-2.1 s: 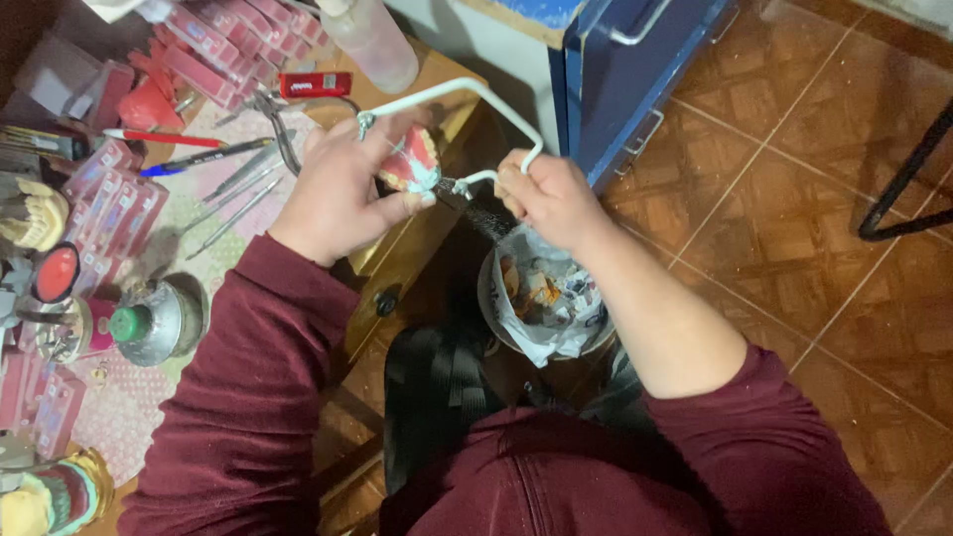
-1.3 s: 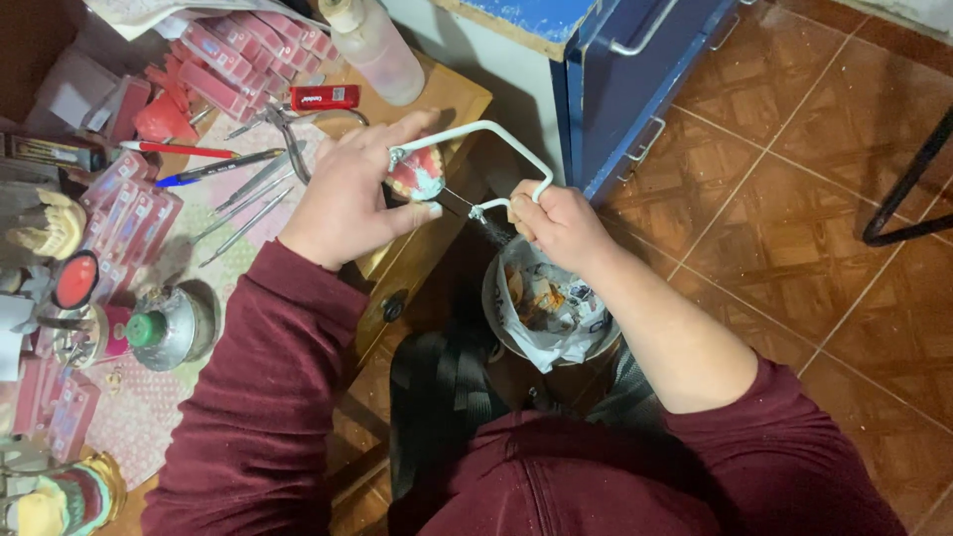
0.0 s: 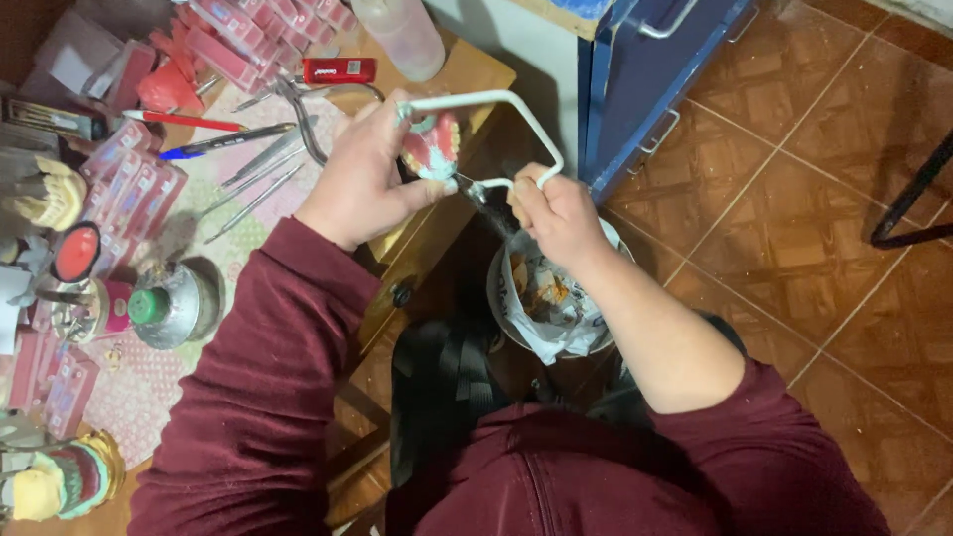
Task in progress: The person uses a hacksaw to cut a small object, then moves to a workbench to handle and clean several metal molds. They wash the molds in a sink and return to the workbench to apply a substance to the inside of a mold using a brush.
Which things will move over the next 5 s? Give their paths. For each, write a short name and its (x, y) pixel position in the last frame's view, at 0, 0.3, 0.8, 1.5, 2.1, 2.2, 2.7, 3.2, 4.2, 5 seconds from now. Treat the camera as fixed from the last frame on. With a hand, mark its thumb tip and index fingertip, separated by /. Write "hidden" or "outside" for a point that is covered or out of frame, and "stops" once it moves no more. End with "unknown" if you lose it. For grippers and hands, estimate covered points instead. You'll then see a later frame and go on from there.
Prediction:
white-framed coping saw: (494, 131) (500, 135) (494, 131) (495, 141) (506, 151) (501, 145) (493, 134) (501, 143) (497, 147) (505, 136)

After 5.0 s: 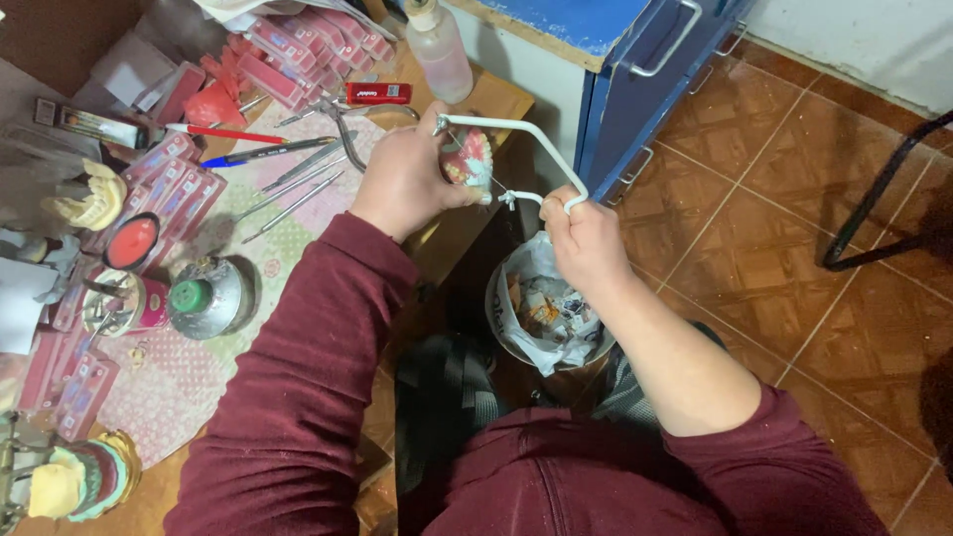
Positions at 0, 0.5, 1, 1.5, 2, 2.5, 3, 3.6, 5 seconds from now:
white-framed coping saw: (521, 155) (577, 104) (623, 103) (616, 159) (649, 202) (424, 306) (378, 284) hidden hidden
dental cast with pink wax denture: (469, 159) (478, 156) (534, 174) (536, 181) (442, 287) (540, 403) (470, 321) (402, 286) outside
wooden tool drawer: (417, 292) (417, 292) (417, 292) (417, 292) (417, 292) (417, 292) (409, 276) (421, 244) hidden
small waste bin with white liner: (549, 304) (549, 304) (549, 304) (549, 304) (549, 304) (549, 304) (549, 304) (717, 222) outside
left hand: (479, 196)/(453, 121) (476, 189)/(474, 120) (510, 202)/(544, 183) (506, 208)/(539, 185) (453, 314)/(425, 271) (556, 430)/(533, 365) (486, 354)/(460, 304) (425, 318)/(410, 277) outside
right hand: (547, 202)/(546, 214) (583, 185)/(584, 172) (665, 199)/(649, 169) (674, 230)/(658, 213) (683, 274)/(670, 235) (494, 301)/(447, 275) (592, 231)/(586, 207) (763, 225)/(757, 210) outside

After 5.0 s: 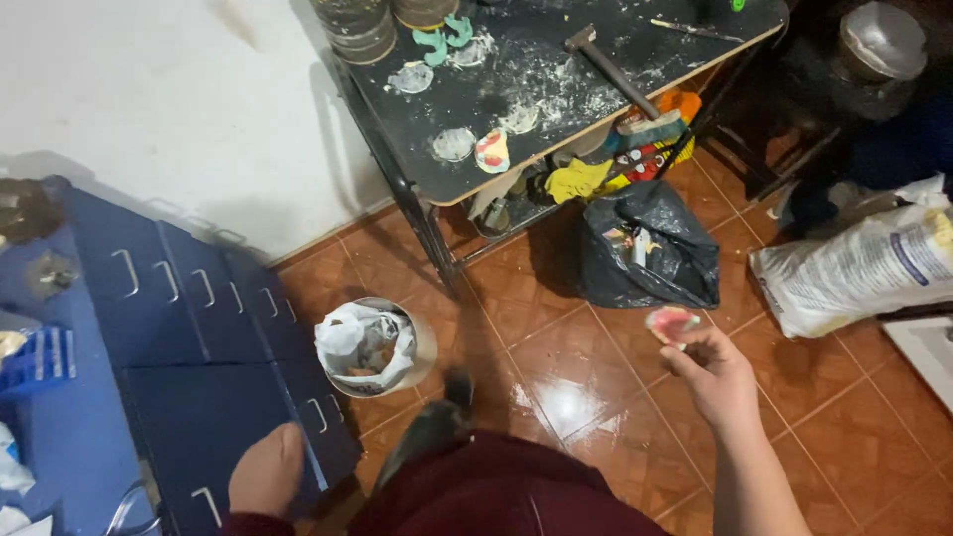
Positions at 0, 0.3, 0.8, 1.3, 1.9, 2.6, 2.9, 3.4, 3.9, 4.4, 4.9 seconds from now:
dental cast with pink wax denture: (672, 325) (695, 261) (652, 55) outside hidden hidden hidden hidden outside stops
yellow dental cast with pink arch: (491, 150) (491, 150) (491, 150) (491, 150) (491, 150) (507, 157) (528, 125) (536, 117) outside outside outside
left hand: (297, 444)/(298, 447) (322, 342)/(314, 330) (459, 228)/(441, 178) (483, 211)/(460, 185) (504, 179)/(479, 133) (517, 175)/(491, 112) (517, 154)/(489, 92) (521, 141)/(491, 85) (499, 174)/(473, 124) (494, 194)/(454, 158) (509, 180)/(494, 165)
right hand: (668, 351)/(679, 346) (692, 292)/(702, 288) (664, 97)/(669, 87) outside (581, 107)/(587, 108) (529, 182)/(527, 170) (559, 128)/(550, 112) (566, 114)/(556, 101) (641, 2)/outside outside (613, 139)/(625, 125)

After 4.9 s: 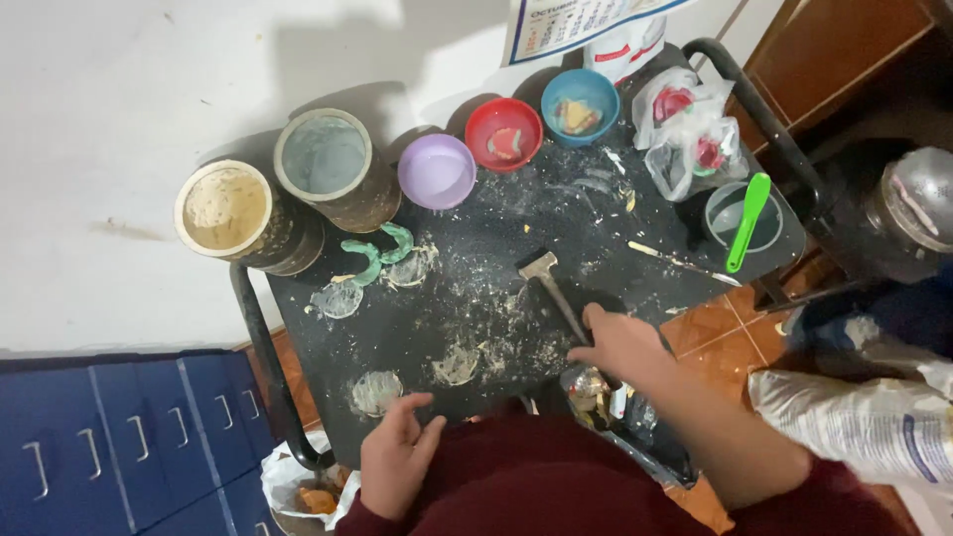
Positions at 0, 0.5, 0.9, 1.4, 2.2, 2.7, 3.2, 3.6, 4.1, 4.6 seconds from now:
small metal hammer: (566, 310) (475, 361) (313, 463) outside outside hidden hidden hidden hidden hidden
left hand: (438, 423)/(424, 399) (367, 502)/(371, 522) outside outside outside outside outside outside (491, 525)/(439, 489) (514, 502)/(482, 468)
right hand: (571, 360)/(590, 334) (523, 369)/(518, 342) (373, 437)/(362, 405) outside outside outside (568, 507)/(586, 496) (611, 424)/(612, 421) (534, 339)/(537, 326) (541, 352)/(550, 347)

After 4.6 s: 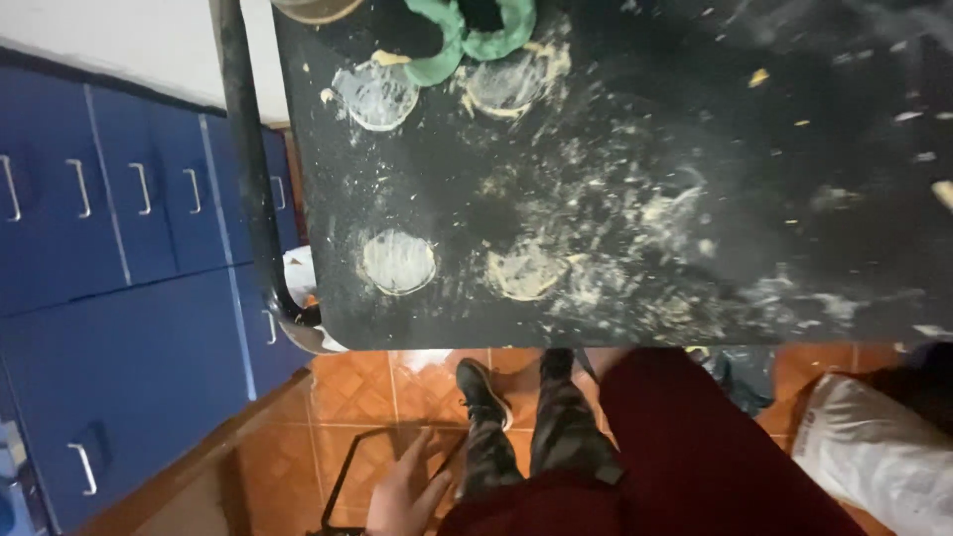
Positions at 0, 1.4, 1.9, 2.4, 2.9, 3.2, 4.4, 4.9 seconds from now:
metal flask clamp: hidden (535, 284) (528, 290) (550, 240) (375, 220) (256, 341) outside outside
round brass denture flask: hidden hidden hidden (575, 271) (535, 274) (546, 295) outside outside
left hand: (444, 477)/(423, 429) (562, 294)/(547, 227) (557, 297)/(561, 243) (552, 288)/(545, 204) (393, 264)/(380, 200) (275, 384)/(252, 295) outside outside
right hand: (542, 305)/(555, 300) (492, 238)/(529, 234) (490, 286)/(538, 270) (616, 283)/(657, 206) (525, 326)/(547, 231) (543, 340)/(581, 237) outside outside

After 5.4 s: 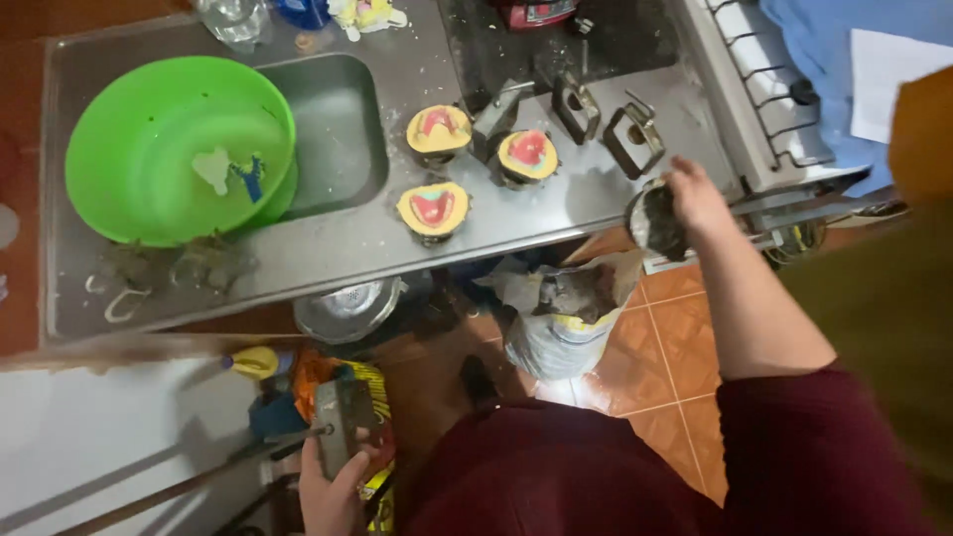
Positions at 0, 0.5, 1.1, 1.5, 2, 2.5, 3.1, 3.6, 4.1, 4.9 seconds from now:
metal flask clamp: (343, 424) (427, 367) (388, 383) (373, 374) (434, 327) (727, 45) (730, 93) (712, 98) (752, 124) (752, 124)
round brass denture flask: (660, 220) (775, 252) (626, 314) (623, 332) (660, 328) (772, 161) (731, 153) (719, 159) (793, 155) (793, 155)
left hand: (363, 443)/(340, 420) (448, 395)/(427, 371) (423, 410)/(391, 378) (397, 405)/(387, 380) (434, 364)/(430, 336) (691, 104)/(700, 54) (696, 136)/(690, 104) (692, 107)/(684, 78) (615, 113)/(616, 111) (635, 198)/(645, 187)
right hand: (671, 174)/(676, 160) (790, 191)/(779, 207) (606, 266)/(617, 273) (616, 289)/(610, 311) (654, 292)/(641, 300) (808, 140)/(787, 148) (757, 140)/(750, 153) (743, 150)/(749, 159) (762, 241)/(772, 222) (754, 259)/(767, 237)

